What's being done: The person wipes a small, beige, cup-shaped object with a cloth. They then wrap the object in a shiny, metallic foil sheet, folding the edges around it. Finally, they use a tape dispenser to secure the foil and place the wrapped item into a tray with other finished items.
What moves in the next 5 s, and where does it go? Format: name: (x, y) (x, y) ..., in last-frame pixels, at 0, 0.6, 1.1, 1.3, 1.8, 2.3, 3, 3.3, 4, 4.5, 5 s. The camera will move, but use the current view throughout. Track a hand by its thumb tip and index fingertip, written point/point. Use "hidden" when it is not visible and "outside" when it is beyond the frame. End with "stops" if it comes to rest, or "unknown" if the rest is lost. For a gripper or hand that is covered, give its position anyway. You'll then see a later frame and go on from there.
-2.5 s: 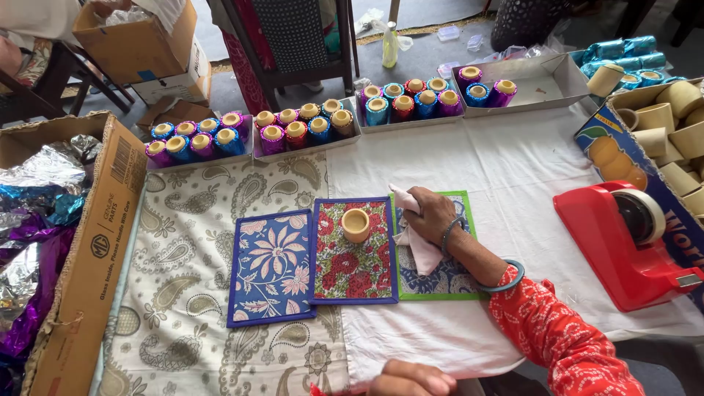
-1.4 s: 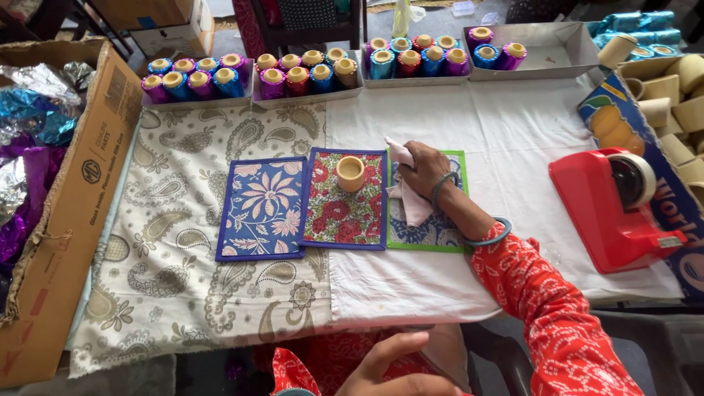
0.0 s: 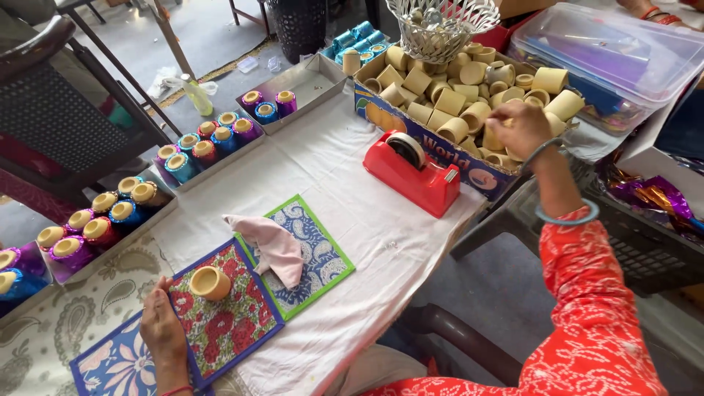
pale pink cloth: (273, 246) (273, 246) (273, 246) (273, 246) (273, 246) (280, 253) (241, 314) (247, 309) (253, 325) (234, 299) (247, 312)
small round beige lid: hidden hidden hidden (260, 191) (147, 291) (171, 287) (200, 287) (208, 283) (200, 289) (199, 289) (209, 294)
left hand: (155, 290)/(161, 277) (162, 304)/(171, 292) (154, 295)/(155, 283) (143, 304)/(146, 289) (155, 297)/(170, 275) (166, 297)/(167, 280) (205, 288)/(201, 271) (218, 288)/(215, 268) (195, 290)/(215, 279) (185, 293)/(205, 271) (213, 292)/(213, 273)
right hand: (488, 121)/(488, 119) (525, 98)/(548, 89) (355, 143)/(351, 129) (272, 197)/(262, 186) (160, 299)/(151, 290) (247, 247)/(233, 216) (208, 304)/(194, 284) (216, 293)/(209, 280) (218, 311)/(191, 301) (219, 275)/(196, 253) (222, 288)/(197, 277)

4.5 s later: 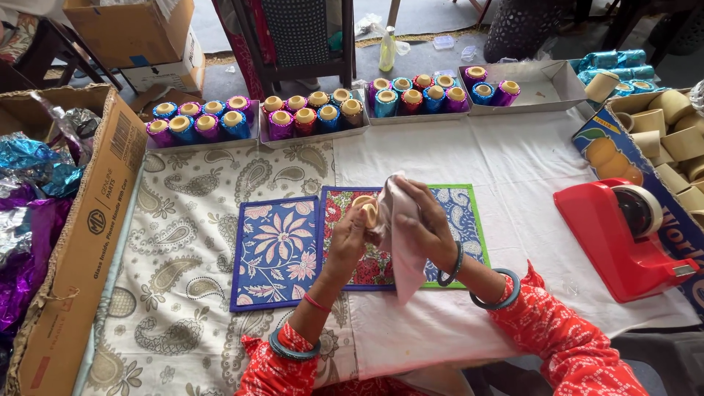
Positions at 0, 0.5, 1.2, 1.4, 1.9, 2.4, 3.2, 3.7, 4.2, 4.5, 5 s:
pale pink cloth: (403, 242) (403, 260) (404, 273) (406, 266) (406, 262) (404, 266) (405, 278) (408, 262) (400, 273) (404, 261) (404, 269)
small round beige lid: (368, 215) (380, 225) (382, 235) (385, 225) (386, 223) (383, 222) (375, 221) (375, 214) (367, 206) (377, 214) (383, 220)
left hand: (360, 211)/(378, 203) (386, 225)/(386, 209) (383, 225)/(385, 242) (391, 233)/(392, 220) (389, 236)/(388, 211) (389, 235)/(384, 207) (378, 227)/(372, 214) (368, 217)/(372, 215) (364, 214)/(368, 208) (383, 223)/(379, 214) (381, 227)/(380, 213)
right hand: (401, 215)/(395, 185) (390, 227)/(383, 205) (389, 234)/(383, 218) (394, 230)/(391, 212) (393, 227)/(390, 210) (390, 225)/(390, 207) (378, 238)/(382, 222) (401, 212)/(401, 195) (383, 234)/(377, 211) (398, 214)/(394, 197) (393, 212)/(381, 208)

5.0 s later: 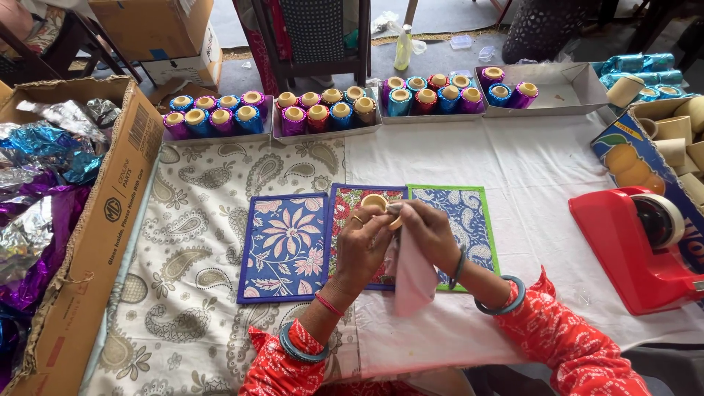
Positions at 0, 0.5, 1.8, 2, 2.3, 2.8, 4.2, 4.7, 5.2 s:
pale pink cloth: (412, 271) (412, 272) (427, 270) (479, 273) (466, 220) stops
small round beige lid: (394, 221) (390, 220) (388, 209) (376, 210) (385, 220) (416, 203) (416, 203) hidden hidden
small beige cup: (374, 205) (374, 205) (374, 205) (374, 205) (374, 205) (372, 212) (364, 215) (371, 218) (380, 219)
blue and silver foil sheet: hidden hidden hidden hidden hidden hidden (20, 246) (20, 246) (25, 232)
left hand: (391, 227)/(391, 214) (392, 230)/(393, 212) (390, 223)/(389, 193) (363, 205)/(384, 200) (373, 211)/(391, 205) (387, 232)/(358, 186) (380, 233)/(363, 193) (375, 241)/(361, 201) (112, 209)/(68, 187)
right hand: (403, 213)/(392, 209) (403, 212)/(392, 207) (407, 220)/(399, 221) (434, 215)/(437, 211) (386, 241)/(379, 204) (410, 218)/(413, 199) (407, 215)/(407, 199) (390, 238)/(384, 196) (393, 239)/(383, 208)

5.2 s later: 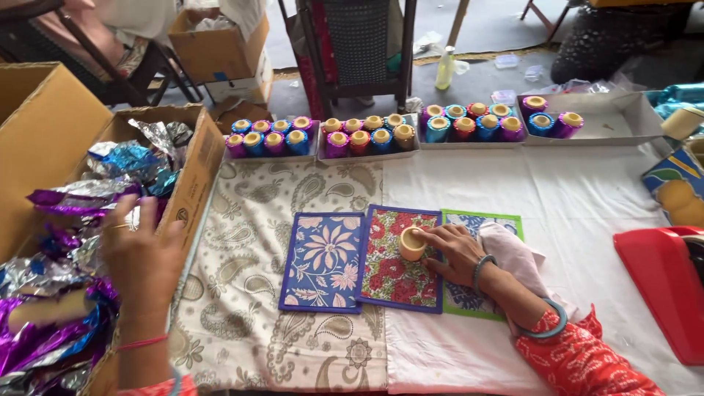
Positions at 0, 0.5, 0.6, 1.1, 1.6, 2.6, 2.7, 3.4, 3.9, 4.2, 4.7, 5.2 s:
blue and silver foil sheet: (110, 237) (113, 226) (96, 224) (36, 249) outside outside outside (50, 353) (163, 316) (259, 270) (361, 235) (373, 226)
left hand: (180, 223)/(149, 204) (97, 256)/(87, 256) (70, 254)/(66, 257) (16, 261)/(33, 271) outside outside outside (35, 376)/(49, 372) (148, 339)/(158, 340) (232, 296)/(243, 289) (363, 254)/(321, 207) (343, 229)/(352, 234)
right hand: (424, 262)/(415, 231) (422, 261)/(412, 233) (421, 261)/(410, 232) (421, 254)/(410, 224) (423, 252)/(413, 222) (108, 261)/(68, 250) (126, 246)/(112, 237) (132, 246)/(150, 237) (157, 279)/(144, 259) (280, 261)/(275, 256) (387, 231)/(386, 233) (394, 221)/(389, 219)

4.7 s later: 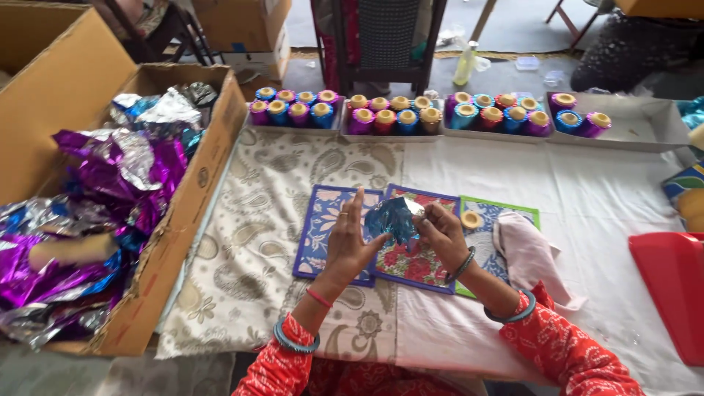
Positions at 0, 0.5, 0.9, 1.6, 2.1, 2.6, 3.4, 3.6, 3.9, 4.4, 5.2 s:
blue and silver foil sheet: (393, 219) (406, 211) (406, 207) (407, 214) (404, 211) (416, 221) (402, 233) (405, 234) (405, 239) (404, 238) (407, 209)
left hand: (394, 237)/(358, 187) (374, 211)/(382, 217) (367, 212)/(372, 222) (364, 214)/(370, 228) (369, 209)/(351, 218) (381, 251)/(367, 232) (398, 237)/(398, 228) (397, 238)/(398, 229) (391, 234)/(392, 233) (383, 228)/(390, 232) (383, 229)/(392, 232)
right hand: (419, 217)/(417, 219) (429, 207)/(423, 205) (440, 196)/(436, 195) (436, 216)/(434, 208) (434, 214)/(436, 215) (437, 214)/(439, 210) (410, 239)/(411, 209) (413, 237)/(414, 226) (419, 228)/(424, 225) (420, 226)/(424, 218) (409, 238)/(418, 240)

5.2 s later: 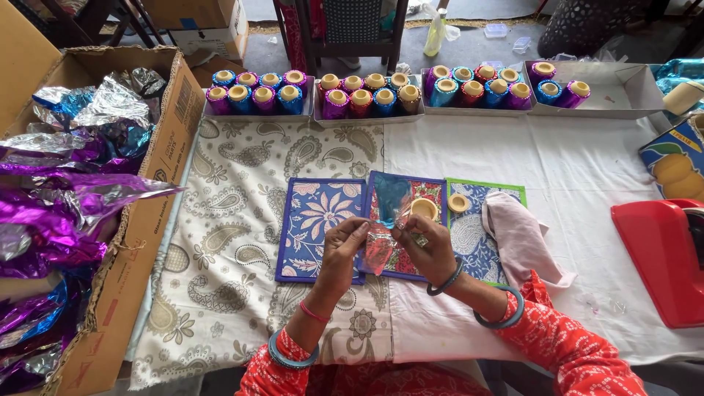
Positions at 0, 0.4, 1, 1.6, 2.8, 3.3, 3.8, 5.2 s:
blue and silver foil sheet: (389, 201) (392, 207) (368, 229) (359, 233) (369, 228) (374, 229) (376, 234) (367, 232)
purple and silver foil sheet: (77, 204) (77, 204) (77, 204) (161, 270) outside (10, 189) (13, 194) outside
left hand: (365, 225)/(374, 227) (363, 223)/(370, 230) (357, 244)/(351, 238) (209, 260)/(183, 216) outside (3, 208)/outside (24, 186)/(12, 204) outside
right hand: (393, 233)/(403, 234) (399, 225)/(414, 201) (390, 250)/(381, 236) (380, 259)/(378, 249) (387, 257)/(388, 245) (387, 253)/(386, 244) (389, 258)/(389, 251) (385, 259)/(384, 249)

